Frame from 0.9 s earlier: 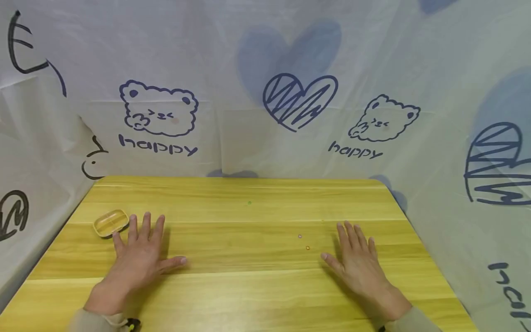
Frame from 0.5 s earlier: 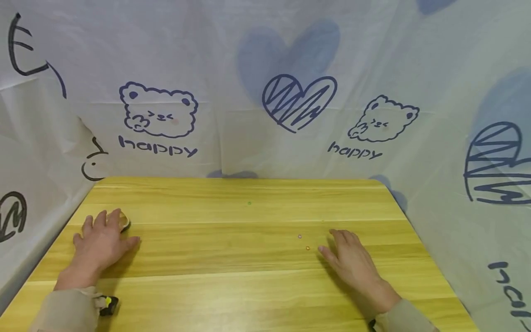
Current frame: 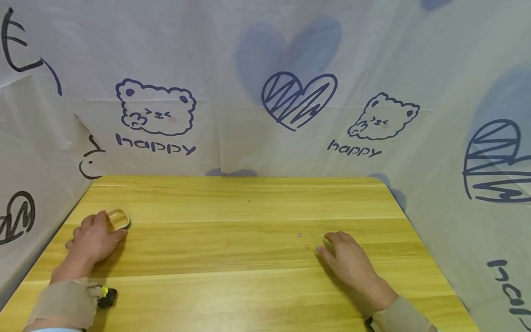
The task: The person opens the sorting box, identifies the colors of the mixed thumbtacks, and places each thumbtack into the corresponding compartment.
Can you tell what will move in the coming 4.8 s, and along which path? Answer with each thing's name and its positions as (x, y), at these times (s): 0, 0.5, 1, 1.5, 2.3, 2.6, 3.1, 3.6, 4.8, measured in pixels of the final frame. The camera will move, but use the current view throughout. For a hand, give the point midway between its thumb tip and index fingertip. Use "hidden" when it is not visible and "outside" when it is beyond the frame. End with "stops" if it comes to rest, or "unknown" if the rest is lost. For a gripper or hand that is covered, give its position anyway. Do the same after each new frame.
yellow compartment box with clear lid: (114, 221) (141, 222) (165, 223) (188, 226) (229, 237) (250, 243) (256, 246) stops
left hand: (123, 217) (146, 217) (170, 217) (190, 222) (230, 232) (249, 237) (249, 238) (252, 242) (252, 244)
right hand: (317, 238) (315, 240) (312, 242) (309, 241) (294, 239) (277, 237) (257, 239) (254, 241) (254, 242)

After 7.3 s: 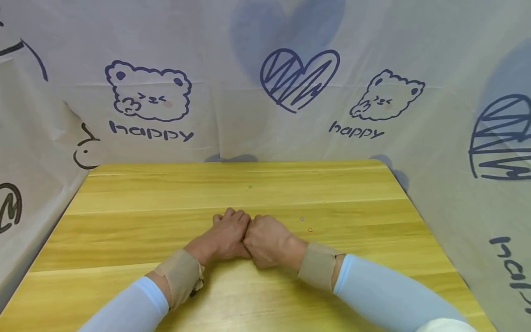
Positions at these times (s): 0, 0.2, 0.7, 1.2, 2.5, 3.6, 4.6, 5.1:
right hand: (256, 242) (257, 237) (259, 234) (261, 226) (263, 208) (272, 182) (249, 184) (248, 186)

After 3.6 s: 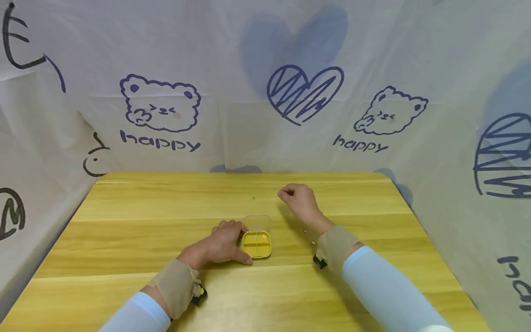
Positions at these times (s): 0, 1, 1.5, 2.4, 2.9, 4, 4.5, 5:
green thumbtack: (253, 197) hidden hidden hidden (282, 209) (296, 219) (295, 223) (293, 223)
right hand: (276, 192) (253, 194) (252, 195) (265, 190) (281, 205) (293, 216) (293, 220) (290, 222)

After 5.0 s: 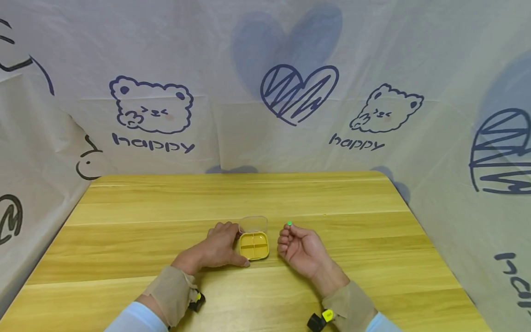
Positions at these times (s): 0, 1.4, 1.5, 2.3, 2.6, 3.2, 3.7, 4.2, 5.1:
green thumbtack: (289, 224) hidden hidden hidden hidden (247, 241) stops
right hand: (286, 223) (252, 229) (251, 230) (247, 233) (247, 233) (247, 233) (272, 220) (301, 219) (301, 227)

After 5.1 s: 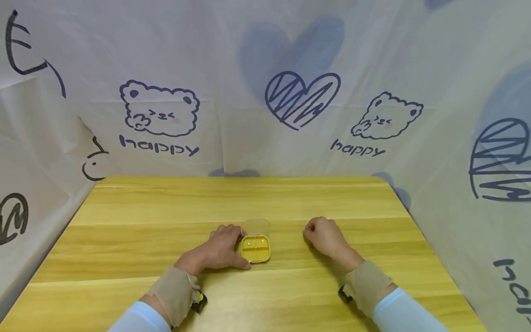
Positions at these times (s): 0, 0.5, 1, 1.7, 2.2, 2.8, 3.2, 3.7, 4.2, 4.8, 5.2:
purple thumbtack: hidden hidden (300, 222) (298, 222) (297, 220) (296, 221) (295, 220) (279, 229) (273, 234) (266, 240) (262, 243)
right hand: (302, 230) (302, 225) (298, 221) (295, 219) (296, 217) (295, 219) (293, 218) (276, 225) (264, 233) (261, 236) (266, 236)

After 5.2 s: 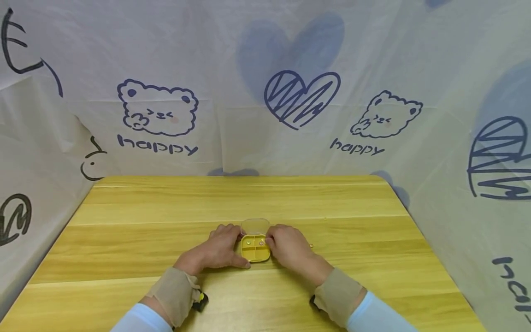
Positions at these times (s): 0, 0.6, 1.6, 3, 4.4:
red thumbtack: (311, 245) (311, 245) hidden (293, 231) (294, 223)
right hand: (265, 236) (307, 232) (308, 241) (292, 227) (293, 222)

